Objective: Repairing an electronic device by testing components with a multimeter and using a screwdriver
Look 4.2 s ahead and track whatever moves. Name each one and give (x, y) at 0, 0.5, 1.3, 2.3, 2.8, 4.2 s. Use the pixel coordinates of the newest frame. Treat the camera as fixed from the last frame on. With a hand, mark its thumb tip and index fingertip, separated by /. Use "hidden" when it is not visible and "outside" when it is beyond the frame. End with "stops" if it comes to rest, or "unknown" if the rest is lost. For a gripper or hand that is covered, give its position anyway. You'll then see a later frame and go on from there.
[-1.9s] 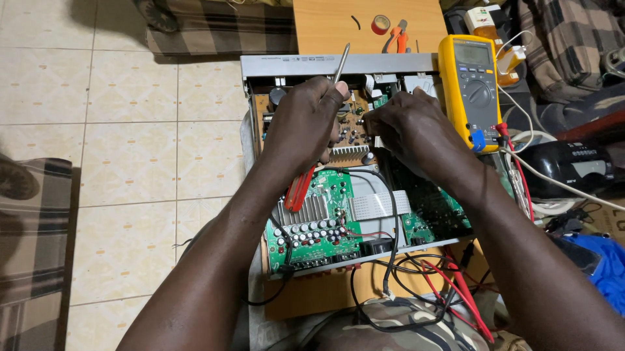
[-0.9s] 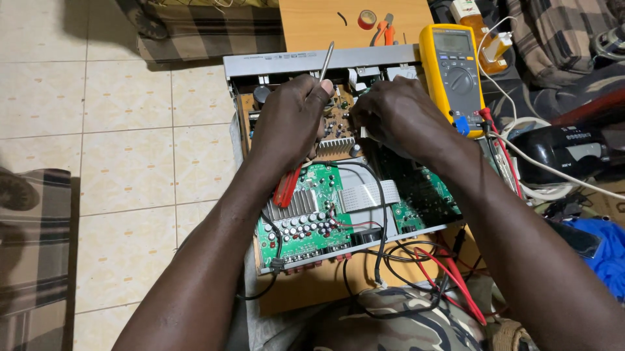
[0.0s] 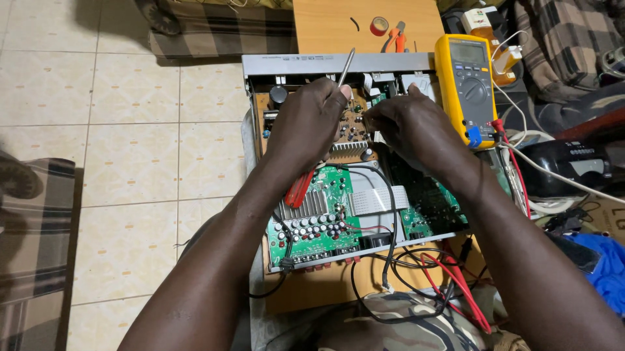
left hand: (339, 86)/(342, 107) (337, 87)/(342, 104) (339, 88)/(343, 103) (342, 91)/(345, 108) (337, 84)/(343, 93) (332, 84)/(340, 91)
right hand: (379, 128)/(364, 121) (379, 129)/(365, 117) (372, 135)/(364, 125) (382, 148)/(380, 126) (374, 140)/(373, 134) (370, 140)/(368, 130)

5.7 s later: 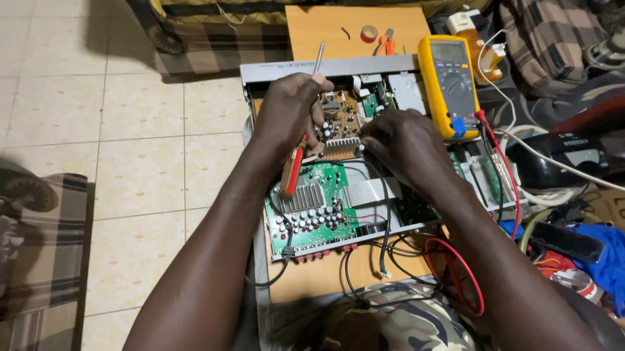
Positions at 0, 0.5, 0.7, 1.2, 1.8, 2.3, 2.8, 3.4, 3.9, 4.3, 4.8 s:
red-handled screwdriver: (293, 168) (273, 138) (259, 130) (252, 123) (255, 122) (259, 122) (259, 118) (265, 119) stops
black cable with white connector: (389, 216) (390, 220) (390, 211) (423, 172) (372, 166) (347, 165) (338, 161) (291, 155) (342, 99) (343, 157) (297, 156)
left hand: (317, 77)/(334, 88) (275, 48)/(299, 49) (244, 39)/(273, 40) (217, 51)/(244, 49) (212, 68)/(239, 61) (211, 63)/(240, 60) (208, 66)/(233, 59) (212, 65)/(239, 59) stops
right hand: (363, 141)/(366, 133) (396, 257)/(390, 257) (371, 286)/(363, 255) (462, 225)/(430, 181) (384, 168)/(382, 151) (333, 149)/(327, 132) (317, 141)/(310, 133) (287, 154)/(291, 156) (339, 107)/(339, 96) (313, 142)/(312, 126) (299, 171)/(290, 160)

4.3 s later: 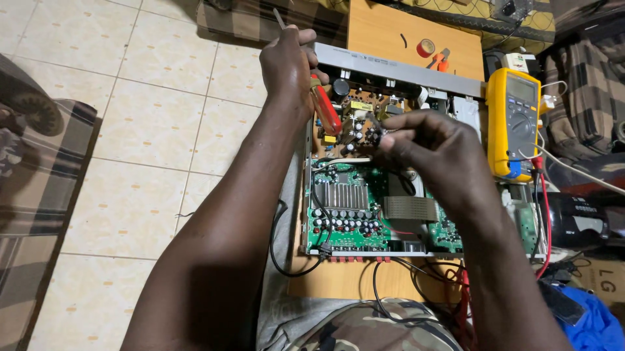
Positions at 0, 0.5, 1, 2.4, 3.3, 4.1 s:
black cable with white connector: (395, 166) (346, 152) (342, 150) (337, 150) hidden hidden
right hand: (384, 144)/(384, 127) (358, 169)/(353, 155) (352, 155)/(354, 161) (341, 154)/(339, 149) (344, 151)/(354, 154) (332, 154)/(351, 161)

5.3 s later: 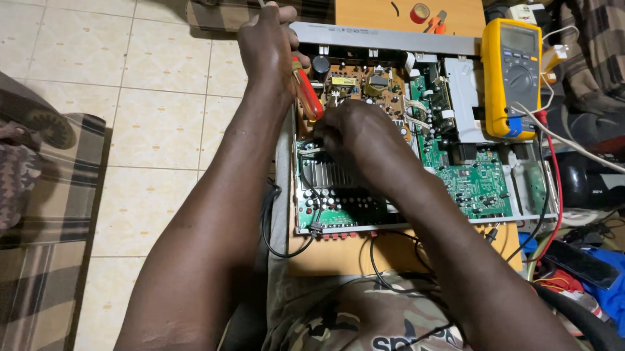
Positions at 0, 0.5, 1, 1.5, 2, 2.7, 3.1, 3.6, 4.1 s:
black cable with white connector: hidden (350, 155) (351, 155) (361, 141) (407, 184) (340, 217) (365, 130) (341, 114) (324, 126)
left hand: (270, 6)/(297, 13) outside/(312, 0) outside/(315, 6) outside/(315, 9) outside/(314, 9) outside/(313, 9) outside/(312, 9) stops
right hand: (327, 144)/(316, 136) (344, 142)/(313, 140) (330, 116)/(340, 130) (340, 126)/(327, 115) (376, 99)/(357, 89) (346, 219)/(335, 218) (375, 135)/(359, 119) (347, 117)/(344, 111) (333, 130)/(333, 131)

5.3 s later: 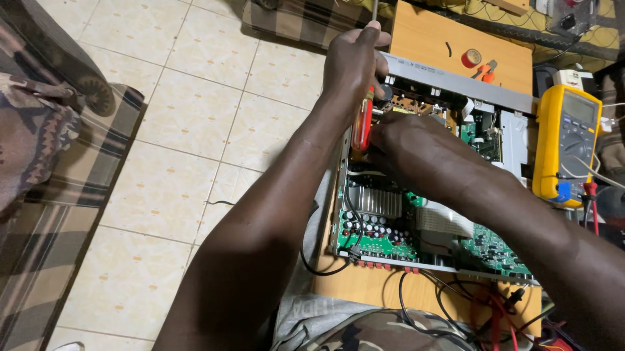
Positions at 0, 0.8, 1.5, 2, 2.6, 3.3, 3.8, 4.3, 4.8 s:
red-handled screwdriver: (364, 121) (366, 117) (365, 117) (364, 115) (359, 108) (363, 105) stops
black cable with white connector: hidden hidden (427, 168) hidden hidden hidden (368, 153) hidden hidden
right hand: (376, 154)/(391, 166) (376, 155)/(393, 165) (385, 139)/(390, 130) (377, 153)/(375, 159) (376, 165)/(358, 158) (370, 160)/(354, 148) (377, 159)/(375, 158) (379, 153)/(392, 167) (368, 152)/(380, 163)

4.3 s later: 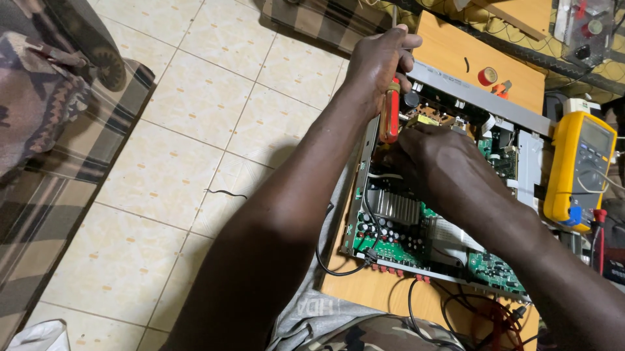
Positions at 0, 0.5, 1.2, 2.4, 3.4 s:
right hand: (406, 158)/(419, 174) (396, 157)/(408, 169) (393, 167)/(384, 158) (391, 169)/(385, 156) (410, 143)/(399, 166)

